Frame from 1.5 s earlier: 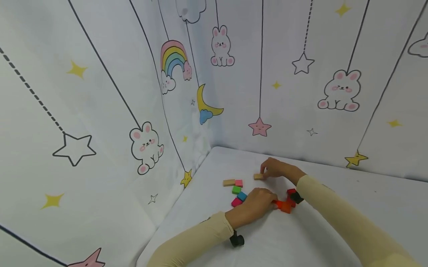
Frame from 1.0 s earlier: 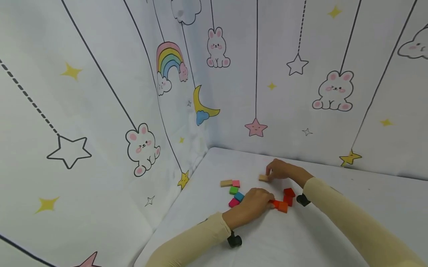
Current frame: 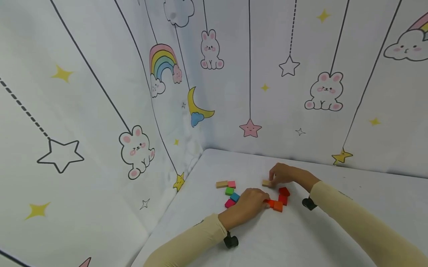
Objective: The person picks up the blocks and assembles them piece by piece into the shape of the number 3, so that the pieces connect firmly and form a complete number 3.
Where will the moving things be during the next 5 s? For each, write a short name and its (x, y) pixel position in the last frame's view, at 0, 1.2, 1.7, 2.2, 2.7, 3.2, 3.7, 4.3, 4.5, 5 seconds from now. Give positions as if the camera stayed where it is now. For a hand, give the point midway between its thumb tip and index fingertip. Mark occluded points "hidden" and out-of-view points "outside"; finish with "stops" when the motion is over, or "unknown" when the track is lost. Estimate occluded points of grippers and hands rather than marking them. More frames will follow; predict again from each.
pink cube: (231, 184) (231, 184) (231, 184) (231, 184) (231, 184) (231, 184) (232, 184) (244, 181) (248, 181) (256, 182)
right hand: (272, 186) (276, 188) (268, 184) (243, 180) (235, 183) (236, 186) (237, 186) (248, 184) (253, 185) (260, 185)

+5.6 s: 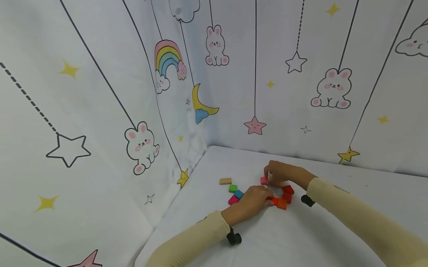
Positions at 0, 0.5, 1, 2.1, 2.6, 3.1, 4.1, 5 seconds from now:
green cube: (233, 188) (233, 188) (233, 188) (233, 188) (233, 188) (233, 188) (233, 188) (266, 195)
left hand: (276, 202) (276, 202) (276, 202) (275, 203) (275, 203) (261, 192) (233, 189) (266, 196)
right hand: (269, 184) (270, 184) (281, 184) (276, 204) (275, 204) (275, 204) (282, 202) (277, 202)

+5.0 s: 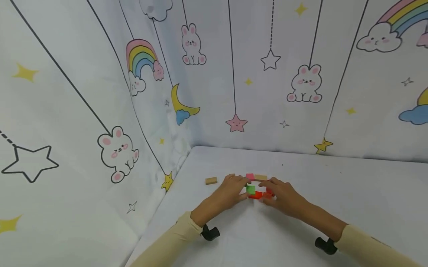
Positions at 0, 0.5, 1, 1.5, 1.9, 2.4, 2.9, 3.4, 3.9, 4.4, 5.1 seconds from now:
green cube: (251, 190) (269, 199) (274, 207) stops
magenta cube: (220, 200) (220, 200) (220, 200) (220, 200) (220, 200) (220, 200) (220, 200) (220, 200) (220, 200) (222, 205) (242, 217)
left hand: (251, 190) (268, 198) (256, 195) (256, 196) stops
right hand: (262, 195) (273, 204) (278, 213) (278, 214) (276, 213) (276, 212) (274, 207) (241, 218) (225, 209) (226, 209) (248, 222)

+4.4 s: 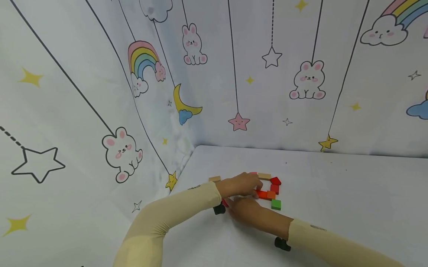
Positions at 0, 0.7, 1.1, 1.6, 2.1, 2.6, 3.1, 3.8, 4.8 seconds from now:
magenta cube: (225, 203) (245, 215) (245, 215) (258, 217) (274, 215) (277, 215) (277, 214) hidden (278, 213)
right hand: (229, 208) (252, 221) (252, 223) (263, 224) (280, 224) (283, 223) (282, 222) (255, 214) unknown

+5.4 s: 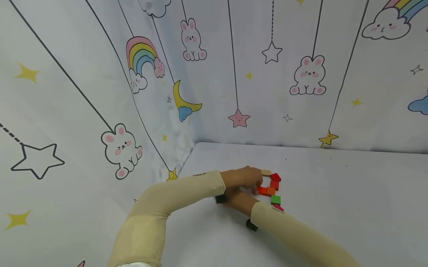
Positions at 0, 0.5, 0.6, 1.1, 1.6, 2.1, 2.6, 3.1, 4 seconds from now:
plain wooden rectangular block: hidden hidden hidden (226, 205) (231, 208) (230, 207) (247, 209) (256, 209) (262, 212)
right hand: (227, 197) (219, 198) (220, 201) (232, 214) (238, 214) (235, 210) (252, 215) (265, 216) (269, 217)

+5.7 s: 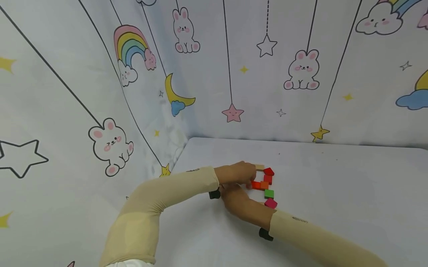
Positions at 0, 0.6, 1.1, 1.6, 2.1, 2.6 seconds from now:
right hand: (225, 193) (239, 204) (244, 204) (246, 207) (249, 210) unknown

